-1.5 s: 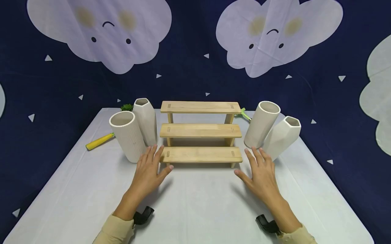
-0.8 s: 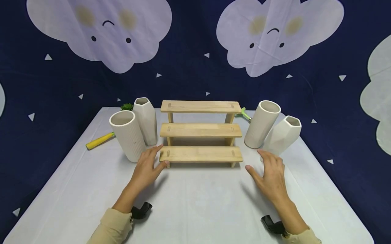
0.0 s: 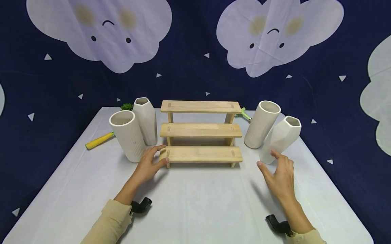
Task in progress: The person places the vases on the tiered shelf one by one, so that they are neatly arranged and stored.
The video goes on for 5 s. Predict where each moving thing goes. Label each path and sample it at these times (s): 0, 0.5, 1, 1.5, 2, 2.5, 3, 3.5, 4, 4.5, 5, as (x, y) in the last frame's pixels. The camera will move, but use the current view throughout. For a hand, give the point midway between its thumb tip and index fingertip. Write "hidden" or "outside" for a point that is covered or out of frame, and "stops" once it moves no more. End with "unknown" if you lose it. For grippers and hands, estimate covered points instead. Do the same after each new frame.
right hand: (267, 159) (272, 158) (277, 156) (282, 154) (283, 149) (281, 146) stops

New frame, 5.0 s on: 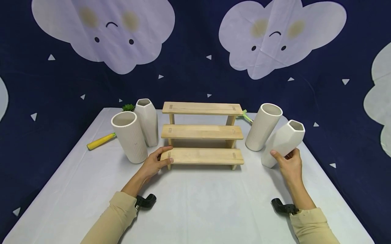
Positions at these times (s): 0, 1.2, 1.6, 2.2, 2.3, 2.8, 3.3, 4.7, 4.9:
white faceted vase: (284, 143) (278, 143) (275, 143) (267, 140) (265, 140) (256, 137) (247, 135) (231, 133) (230, 133)
right hand: (280, 149) (274, 150) (270, 149) (260, 146) (258, 145) (250, 142) (242, 141) (228, 140) (227, 139)

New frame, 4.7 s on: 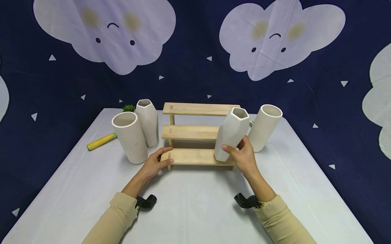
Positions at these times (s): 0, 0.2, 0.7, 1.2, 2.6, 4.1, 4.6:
right hand: (228, 140) (228, 140) (226, 139) (225, 139) (237, 143) (240, 153) (238, 154)

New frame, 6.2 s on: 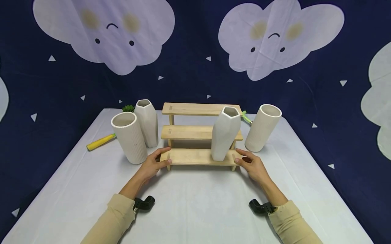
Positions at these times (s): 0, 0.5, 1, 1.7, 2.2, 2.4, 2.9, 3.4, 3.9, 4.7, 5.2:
left hand: (171, 155) (163, 158) (153, 163) (134, 160) (126, 154) (126, 150) (129, 146) (131, 144) (133, 143) (131, 145) (131, 147)

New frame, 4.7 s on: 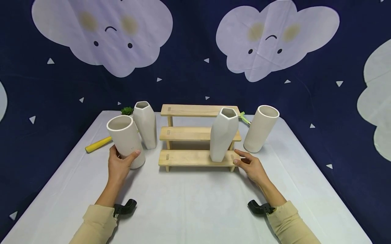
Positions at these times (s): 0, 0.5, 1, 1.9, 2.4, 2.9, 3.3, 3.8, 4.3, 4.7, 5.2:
white ribbed cylindrical vase: (126, 141) (127, 143) (136, 144) (163, 136) (170, 135) (176, 135) (180, 135) stops
left hand: (130, 146) (130, 149) (140, 150) (165, 143) (172, 142) (177, 141) (181, 141) unknown

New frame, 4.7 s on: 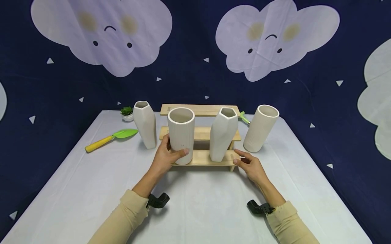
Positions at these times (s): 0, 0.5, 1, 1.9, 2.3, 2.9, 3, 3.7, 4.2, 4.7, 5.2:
left hand: (182, 141) (179, 141) (171, 142) (152, 139) (144, 137) (142, 131) (142, 130) (146, 128) stops

